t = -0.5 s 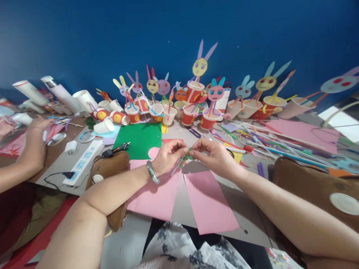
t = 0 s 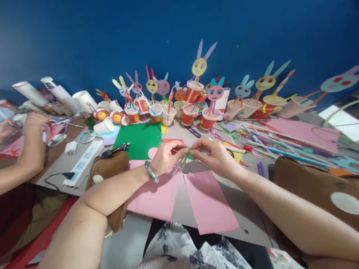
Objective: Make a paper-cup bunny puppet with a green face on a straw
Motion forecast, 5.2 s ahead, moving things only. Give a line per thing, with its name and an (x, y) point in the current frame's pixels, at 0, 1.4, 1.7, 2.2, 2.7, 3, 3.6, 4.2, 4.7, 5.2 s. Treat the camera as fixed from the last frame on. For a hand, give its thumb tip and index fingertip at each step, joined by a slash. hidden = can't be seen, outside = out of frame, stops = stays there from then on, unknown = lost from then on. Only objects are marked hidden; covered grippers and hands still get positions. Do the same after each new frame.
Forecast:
left hand: (192, 150)/(188, 151) (193, 149)/(184, 154) (191, 149)/(185, 154) (194, 152)/(187, 150) (193, 152)/(185, 149) (193, 153)/(187, 146) (193, 152)/(190, 147) (194, 152)/(191, 149) (193, 149)/(193, 147) (193, 150)/(192, 146)

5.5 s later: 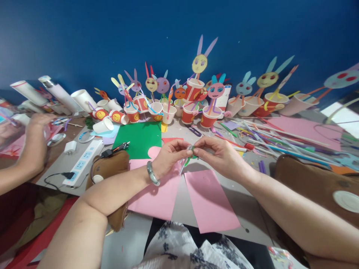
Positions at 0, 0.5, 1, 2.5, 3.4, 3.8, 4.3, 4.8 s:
bundle of green and white straws: (186, 160) (184, 164) (184, 163) (191, 166) (190, 168) (187, 167) stops
left hand: (194, 151)/(189, 146) (195, 149)/(190, 152) (193, 147)/(189, 151) (196, 151)/(191, 153) (195, 149)/(190, 155) (192, 147)/(184, 153) (191, 142)/(187, 153) (192, 147)/(184, 152)

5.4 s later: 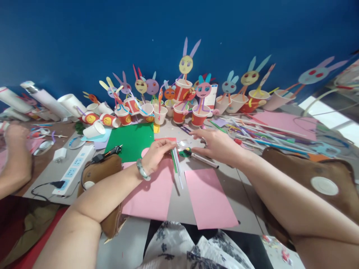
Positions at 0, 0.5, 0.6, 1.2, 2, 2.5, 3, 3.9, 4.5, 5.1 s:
bundle of green and white straws: (177, 164) (176, 160) (178, 157) (170, 153) (162, 155) (162, 150) (161, 148) (169, 150) (173, 153) (173, 153)
roll of clear tape: (183, 145) (178, 139) (176, 138) (171, 138) (172, 141) (170, 136) (167, 133) (174, 135) (178, 137) (178, 137)
black-handled scissors: hidden (208, 145) (208, 145) (208, 145) (202, 142) (196, 134) (178, 154) (176, 152) (178, 149) (178, 148)
left hand: (179, 141)/(176, 148) (177, 138)/(173, 145) (176, 137)/(173, 143) (168, 132)/(170, 132) (165, 134)/(166, 136) (161, 133)/(166, 133) (156, 130)/(163, 128) (163, 133)/(171, 135) (170, 134)/(177, 137) (171, 137)/(178, 136)

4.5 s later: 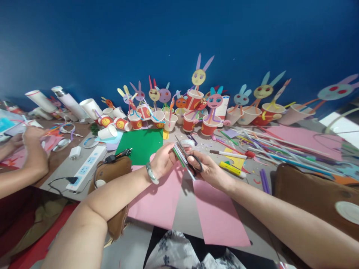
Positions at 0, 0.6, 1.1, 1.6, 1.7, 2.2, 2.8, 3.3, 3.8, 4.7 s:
bundle of green and white straws: (182, 160) (182, 160) (181, 163) (182, 166) (182, 167) (186, 166) (189, 169) (189, 170) (191, 163) (194, 163)
roll of clear tape: (187, 145) (188, 145) (189, 152) (198, 151) (198, 151) (207, 141) stops
black-handled scissors: (188, 156) (188, 156) (192, 154) (206, 150) (206, 149) (207, 139) (207, 141) (215, 145) (216, 144) (218, 144)
left hand: (180, 142)/(187, 145) (181, 144)/(188, 144) (179, 144)/(182, 147) (181, 145)/(187, 147) (182, 145)/(188, 147) (184, 146)/(186, 150) (188, 151)/(185, 155) (190, 153)/(186, 156) (189, 152)/(187, 152) (192, 157)/(185, 154)
right hand: (186, 155)/(185, 161) (186, 155)/(186, 161) (187, 155)/(189, 157) (194, 154)/(202, 143) (194, 154)/(202, 143) (212, 144)/(209, 136) (209, 146)/(206, 138) (217, 148)/(214, 139) (206, 143)/(206, 142) (192, 153)/(192, 155)

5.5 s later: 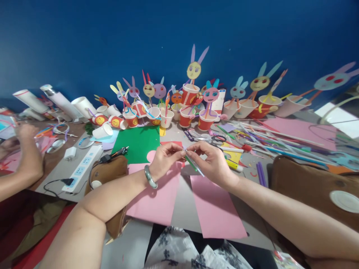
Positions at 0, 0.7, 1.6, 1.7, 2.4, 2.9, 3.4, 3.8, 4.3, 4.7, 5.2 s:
bundle of green and white straws: (192, 163) (191, 169) (191, 168) (190, 168) (188, 168) (189, 166) (184, 161) (184, 157) (184, 156) (179, 165) (183, 166)
left hand: (188, 151)/(182, 152) (187, 151)/(182, 154) (187, 149)/(184, 151) (186, 148)/(182, 151) (185, 147)/(183, 152) (187, 149)/(183, 153) (182, 145)/(182, 152) (174, 142)/(183, 154) (171, 140)/(183, 153) (182, 145)/(178, 151) (185, 147)/(181, 155)
right hand: (187, 150)/(188, 154) (182, 153)/(187, 158) (181, 154)/(187, 156) (181, 154)/(189, 158) (180, 163)/(192, 165) (181, 159)/(193, 164) (178, 161)/(190, 165) (180, 159)/(192, 164) (180, 157)/(193, 162) (173, 161)/(184, 165) (177, 162)/(187, 169)

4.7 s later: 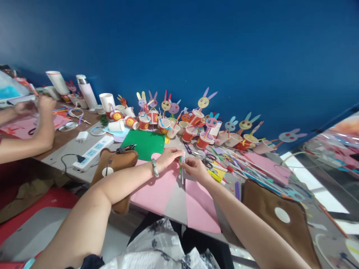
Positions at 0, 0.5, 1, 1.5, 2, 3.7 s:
left hand: (188, 151)/(183, 156) (190, 154)/(185, 159) (189, 153)/(186, 159) (190, 153)/(186, 160) (190, 156)/(191, 153) (134, 118)/(134, 120)
right hand: (179, 162)/(184, 168) (182, 163)/(186, 171) (182, 164)/(186, 173) (181, 165)/(187, 173) (181, 168)/(181, 165) (180, 169)/(180, 171)

